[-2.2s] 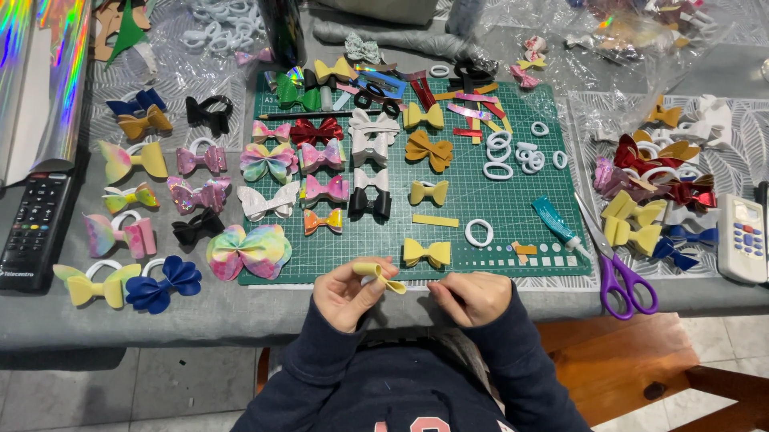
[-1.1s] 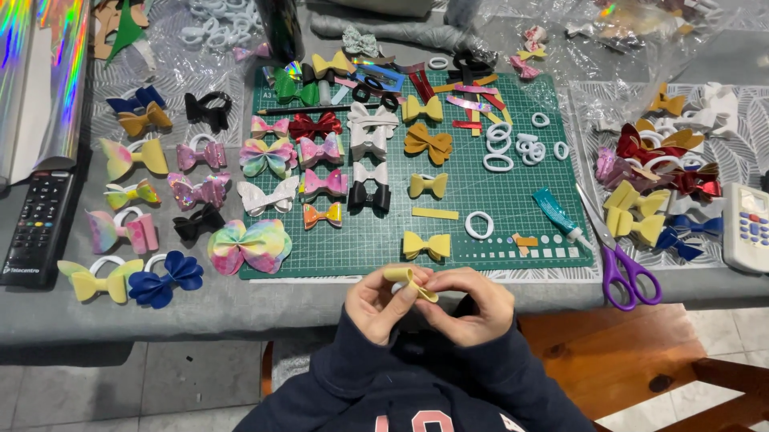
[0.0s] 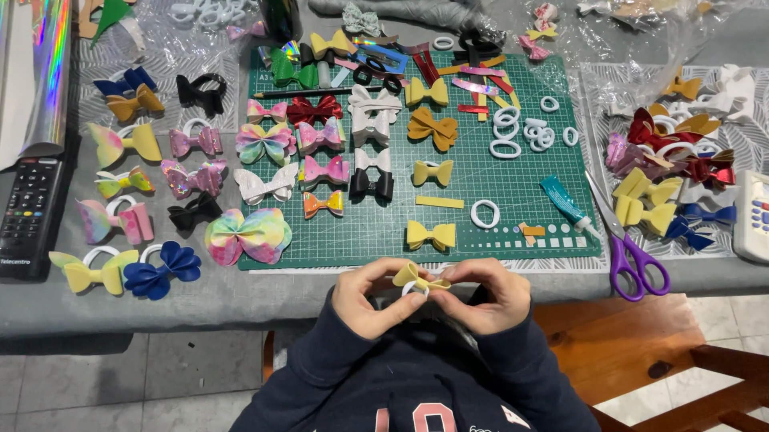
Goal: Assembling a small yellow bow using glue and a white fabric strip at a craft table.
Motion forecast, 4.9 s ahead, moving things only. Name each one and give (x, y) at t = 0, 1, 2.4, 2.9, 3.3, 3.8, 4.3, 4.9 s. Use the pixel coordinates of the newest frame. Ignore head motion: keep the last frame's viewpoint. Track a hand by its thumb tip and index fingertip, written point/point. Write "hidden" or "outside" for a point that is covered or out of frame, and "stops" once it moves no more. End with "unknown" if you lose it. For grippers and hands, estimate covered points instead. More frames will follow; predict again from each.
small yellow bow with white hair tie: (418, 280) (430, 284) (425, 294) (429, 300) (427, 272) (431, 188) (618, 146) (726, 120)
small yellow bow with white hair tie: (433, 172) (433, 172) (433, 172) (433, 172) (433, 172) (433, 172) (619, 131) (723, 109)
left hand: (419, 298)/(422, 272) (411, 292)/(409, 254) (412, 285)/(412, 249) (414, 283)/(412, 254) (419, 288)/(396, 245) (402, 278)/(384, 242) (372, 284)/(367, 271) (346, 290)/(343, 282)
right hand: (436, 294)/(454, 271) (444, 291)/(454, 288) (423, 305)/(437, 282) (424, 306)/(436, 286) (454, 279)/(451, 256) (443, 190)/(442, 153) (633, 157)/(655, 130) (731, 135)/(747, 118)

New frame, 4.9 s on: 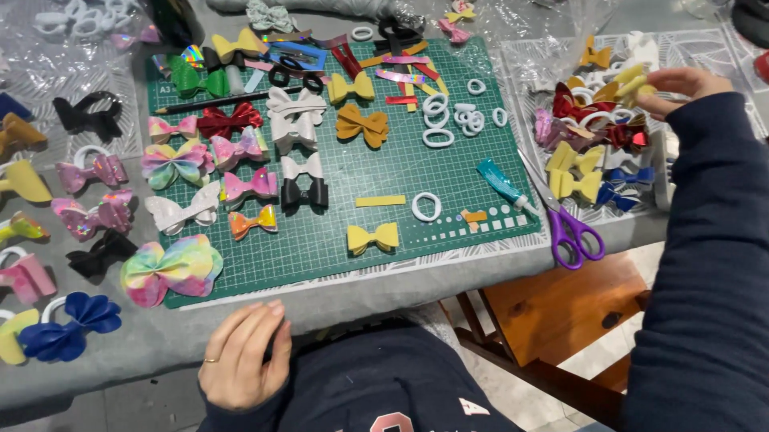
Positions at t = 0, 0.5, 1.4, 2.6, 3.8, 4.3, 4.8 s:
small yellow bow with white hair tie: (633, 85) (615, 97) (615, 97) hidden hidden hidden hidden
small yellow bow with white hair tie: (630, 76) (607, 90) (607, 90) hidden hidden hidden hidden
small yellow bow: (373, 238) (373, 238) (356, 250) (361, 254) (357, 248) stops
teal glue tube: (505, 186) (505, 186) (515, 157) (410, 227) stops
left hand: (281, 315)/(275, 309) (319, 287)/(312, 270) (352, 280)/(338, 249) (409, 313)/(372, 258) (403, 302)/(368, 255) stops
right hand: (639, 99)/(651, 81) (624, 137)/(635, 122) (513, 169)/(520, 165) (403, 233)/(401, 224) (395, 237)/(395, 230) stops

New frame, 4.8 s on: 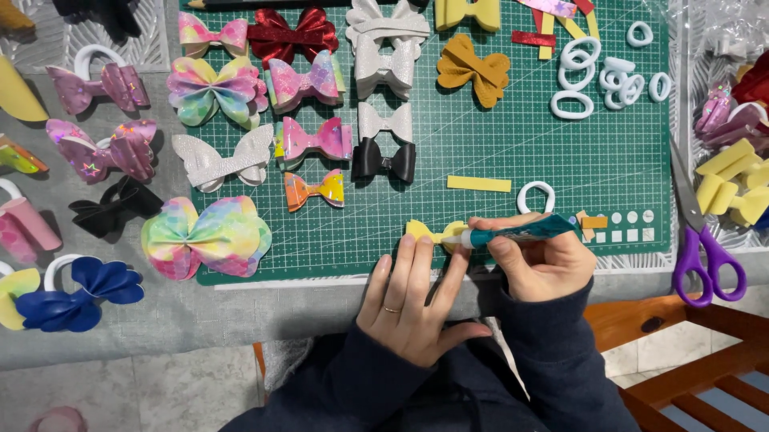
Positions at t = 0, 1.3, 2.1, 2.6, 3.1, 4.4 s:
small yellow bow: (436, 235) (450, 246) stops
teal glue tube: (514, 233) (625, 175) stops
white elastic hair tie: (536, 199) (536, 199) (453, 287) (447, 303) (450, 295) (439, 231)
left hand: (491, 330)/(457, 253) (476, 334)/(463, 297) (448, 307)/(446, 273) (423, 299)/(444, 281) (434, 300)/(432, 279) (423, 240)/(421, 229)
right hand: (494, 234)/(496, 224) (627, 182)/(656, 151) (492, 299)/(496, 282) (454, 304)/(480, 300) (458, 299)/(491, 296) (456, 235)/(468, 225)

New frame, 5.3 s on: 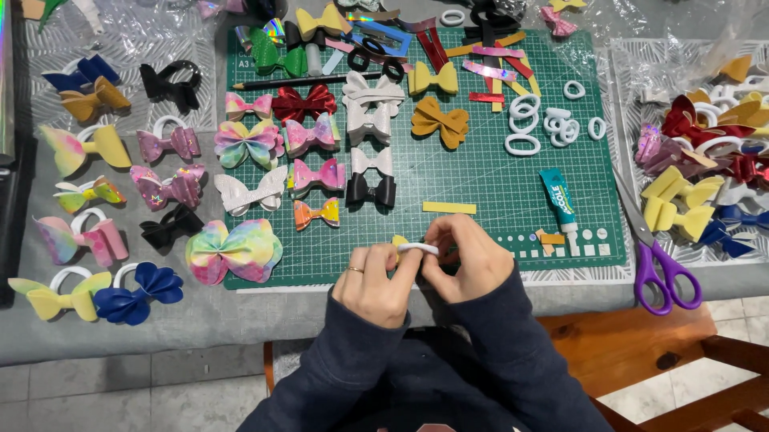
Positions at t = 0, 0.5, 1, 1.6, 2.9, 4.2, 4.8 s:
left hand: (399, 266)/(416, 241) (412, 287)/(413, 252) (414, 294)/(412, 249) (408, 287)/(385, 249) (337, 324)/(321, 347) (335, 331)/(321, 349) (329, 351)/(345, 332)
right hand: (426, 251)/(434, 234) (424, 252)/(434, 234) (435, 263)/(446, 242) (349, 424)/(334, 350) (359, 393)/(336, 346) stops

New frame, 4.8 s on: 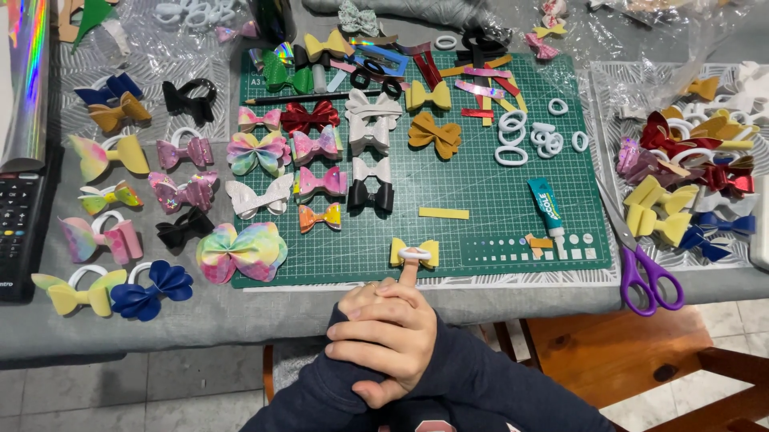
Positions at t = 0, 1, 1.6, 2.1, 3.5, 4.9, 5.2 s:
left hand: (329, 359)/(345, 338) (337, 351)/(325, 357) (339, 343)/(324, 352) (340, 340)/(324, 348) (376, 320)/(412, 291) (375, 321)/(411, 292) (417, 314)/(409, 279)

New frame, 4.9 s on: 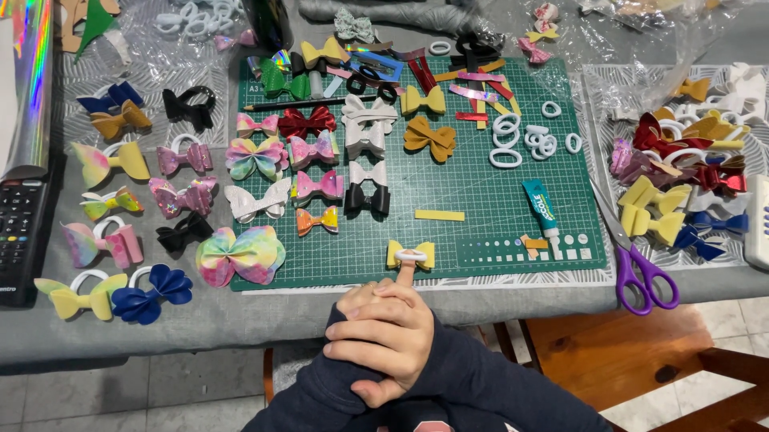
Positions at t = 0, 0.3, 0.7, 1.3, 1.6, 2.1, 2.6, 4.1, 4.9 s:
yellow fabric strip: (440, 215) (440, 215) (440, 215) (432, 217) (448, 206) (468, 203) (471, 199) (426, 293) (479, 235)
left hand: (374, 322)/(410, 293) (416, 314)/(408, 279) (402, 299)/(402, 261) stops
right hand: (353, 386)/(335, 345) (350, 385)/(339, 346) (451, 220)/(459, 212) (450, 227)/(463, 217) (460, 230)/(473, 209) (475, 229)/(496, 217) (480, 228)/(502, 223) (474, 301)/(485, 313) (483, 251)/(501, 247)

